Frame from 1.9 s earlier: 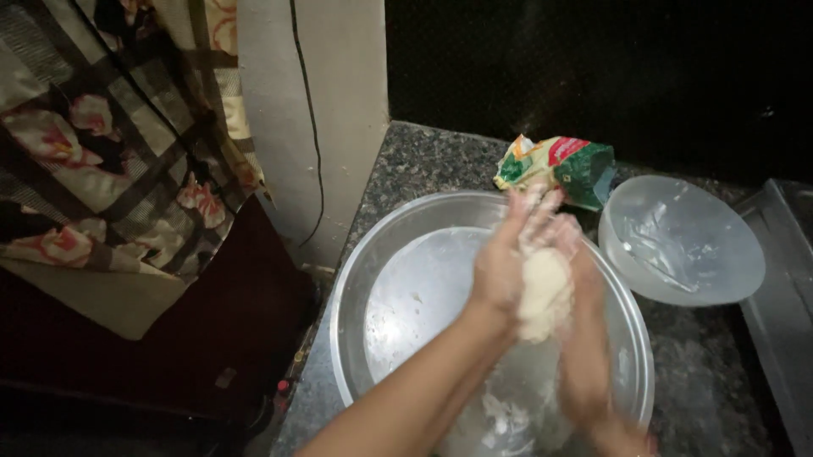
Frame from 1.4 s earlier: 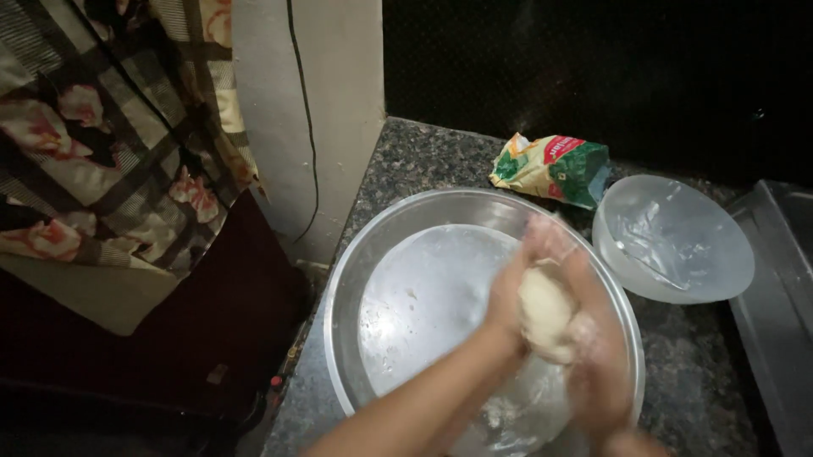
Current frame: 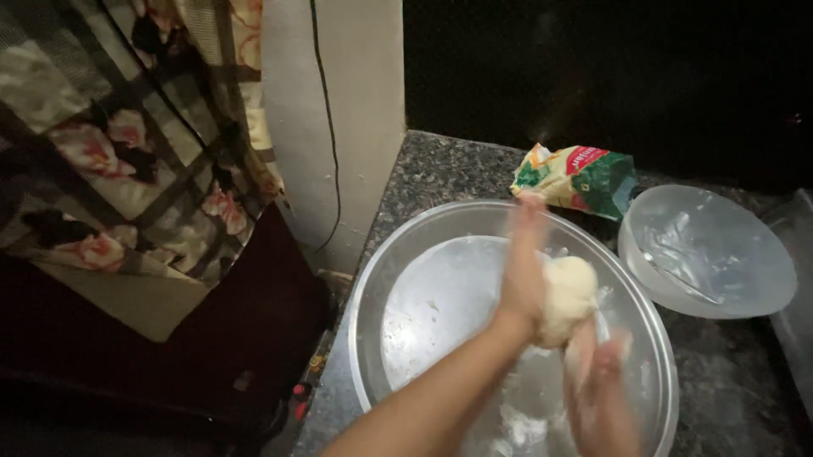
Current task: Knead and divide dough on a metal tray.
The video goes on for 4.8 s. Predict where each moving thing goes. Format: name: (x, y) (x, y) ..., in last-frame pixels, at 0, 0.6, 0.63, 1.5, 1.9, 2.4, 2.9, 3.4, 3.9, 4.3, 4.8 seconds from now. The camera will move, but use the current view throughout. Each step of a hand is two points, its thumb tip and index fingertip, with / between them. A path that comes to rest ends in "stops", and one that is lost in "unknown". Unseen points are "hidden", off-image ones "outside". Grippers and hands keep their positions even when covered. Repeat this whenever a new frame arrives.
pale dough ball: (567, 298) (593, 299) (598, 300) (557, 342) (545, 315) (538, 323) (540, 338) (608, 305) (523, 328) (538, 362) (564, 338)
left hand: (503, 201)/(517, 206) (581, 286)/(587, 285) (573, 281)/(588, 280) (564, 367)/(537, 364) (567, 379)/(521, 276) (529, 329)/(508, 274) (529, 332)/(506, 274) (543, 346)/(497, 251) (492, 266)/(501, 262) (484, 264)/(493, 259) (488, 261)/(503, 258)
right hand: (619, 345)/(574, 304) (598, 292)/(551, 286) (603, 285)/(554, 281) (563, 340)/(541, 324) (561, 294)/(538, 278) (502, 338)/(518, 303) (537, 331)/(540, 305) (629, 285)/(598, 280) (563, 273)/(556, 250) (514, 330)/(521, 315) (571, 340)/(569, 313)

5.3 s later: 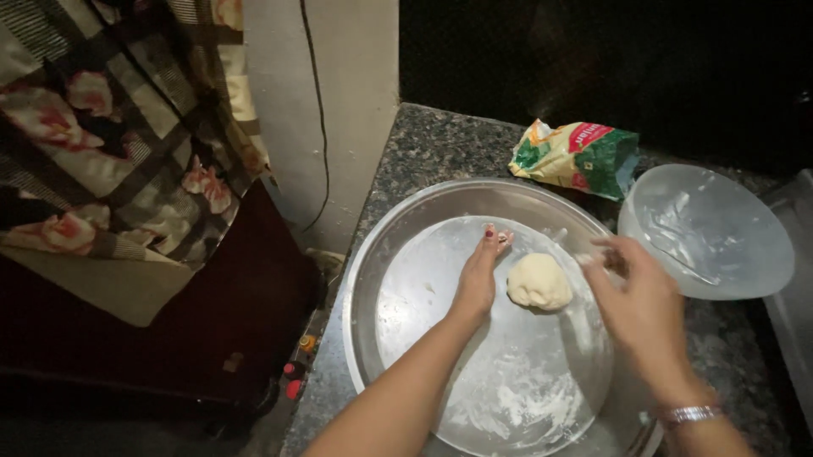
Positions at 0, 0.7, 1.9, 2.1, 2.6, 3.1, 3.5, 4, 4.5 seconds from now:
pale dough ball: (539, 282) (536, 289) (520, 302) (515, 307) (547, 337) (526, 322) (547, 325) (530, 303) (572, 284)
right hand: (578, 267)/(593, 245) (544, 340)/(551, 294) (528, 267)/(543, 241) (490, 320)/(504, 315) (553, 362)/(529, 309) (567, 284)/(551, 257) (536, 334)/(527, 300) (570, 274)/(561, 257) (576, 291)/(575, 258)

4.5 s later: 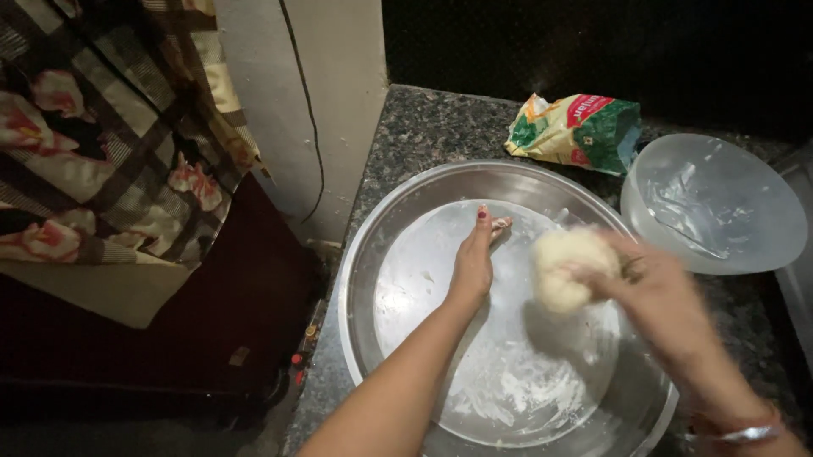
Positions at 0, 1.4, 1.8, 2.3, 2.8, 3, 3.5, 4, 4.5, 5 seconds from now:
pale dough ball: (573, 268) (519, 269) (510, 271) (639, 205) (507, 269) (513, 306) (664, 204) (514, 267) (524, 318) (550, 231)
right hand: (577, 276)/(575, 240) (545, 310)/(555, 271) (494, 282)/(519, 249) (558, 285)/(577, 222) (504, 272)/(521, 235) (501, 293)/(517, 264) (648, 236)/(632, 219) (525, 242)/(539, 215) (512, 326)/(514, 272) (530, 308)/(562, 252)

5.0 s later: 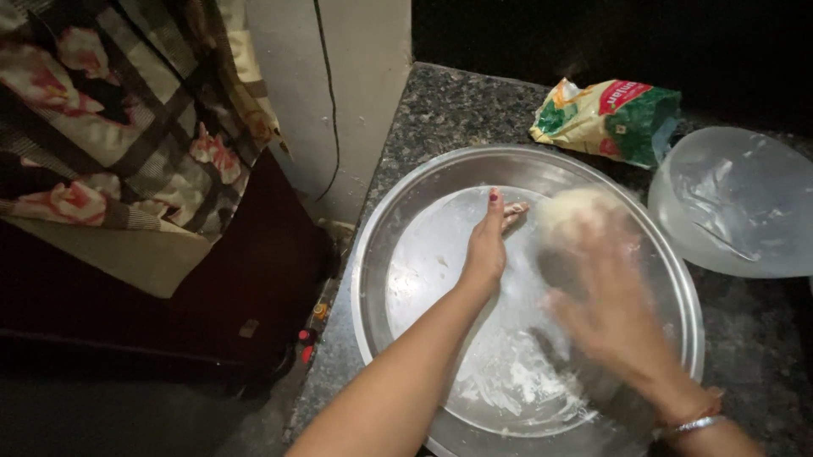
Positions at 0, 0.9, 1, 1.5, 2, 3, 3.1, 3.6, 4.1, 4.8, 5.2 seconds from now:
pale dough ball: (581, 222) (720, 186) (531, 250) (517, 276) (523, 263) (542, 287) (573, 243) (550, 291) (538, 279) (549, 301) (539, 287)
right hand: (552, 301)/(591, 245) (629, 265)/(644, 234) (519, 331)/(523, 278) (518, 288)/(516, 251) (535, 325)/(540, 275) (542, 299)/(535, 263) (561, 258)/(564, 231) (553, 252)/(563, 228) (519, 269)/(540, 230) (533, 301)/(531, 276) (527, 307)/(520, 271)

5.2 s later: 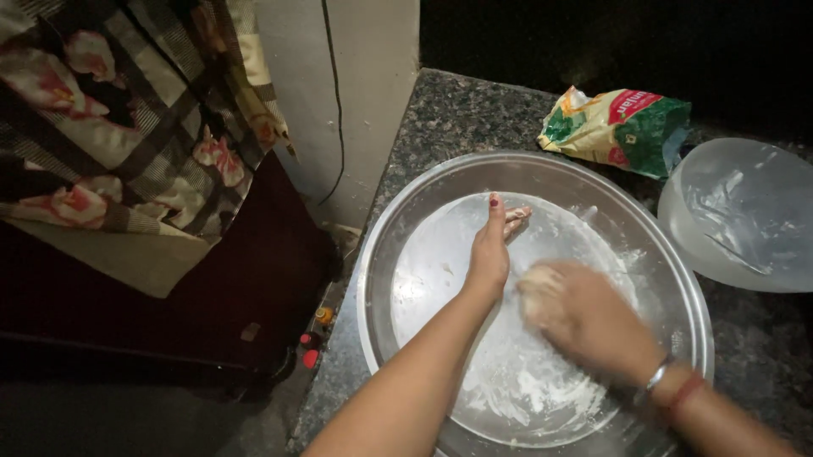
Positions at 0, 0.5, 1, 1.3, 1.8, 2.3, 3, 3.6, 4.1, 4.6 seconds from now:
pale dough ball: (544, 294) (554, 266) (538, 321) (591, 255) (557, 280) stops
green and yellow flour bag: (615, 127) (615, 127) (615, 127) (615, 127) (615, 127) (615, 127) (615, 127) (613, 124) (601, 119) (616, 130)
left hand: (491, 200)/(525, 212) (492, 200)/(525, 210) (496, 200)/(530, 213) (502, 203)/(531, 214) (499, 211)/(529, 219) (556, 230)/(567, 210) (599, 36)/(609, 38) (598, 100)/(550, 105) (576, 116)/(537, 127) (577, 138)/(556, 137)
right hand: (531, 314)/(525, 278) (549, 275)/(547, 241) (533, 346)/(527, 288) (623, 269)/(602, 226) (591, 266)/(593, 245) (641, 277)/(567, 241) (718, 94)/(708, 72) (658, 123)/(665, 124) (602, 116)/(595, 119) (571, 144)/(582, 137)

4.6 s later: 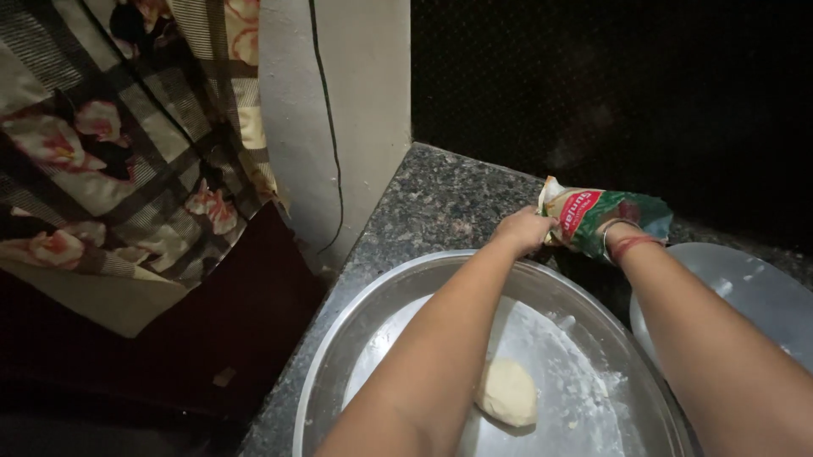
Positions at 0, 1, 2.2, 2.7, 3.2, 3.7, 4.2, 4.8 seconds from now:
green and yellow flour bag: (594, 217) (599, 218) (610, 204) (601, 207) (606, 235) stops
left hand: (557, 220)/(539, 215) (567, 230)/(546, 225) (581, 237)/(542, 232) (562, 225)/(551, 220) (499, 285)/(535, 281) (551, 332)/(538, 296) (541, 301)/(510, 268) (580, 307)/(531, 290)
right hand: (552, 224)/(564, 218) (586, 261)/(592, 242) (593, 228)/(603, 199) (636, 201)/(627, 187) (524, 299)/(507, 287) (581, 307)/(536, 280) (589, 322)/(490, 307) (599, 314)/(544, 276)

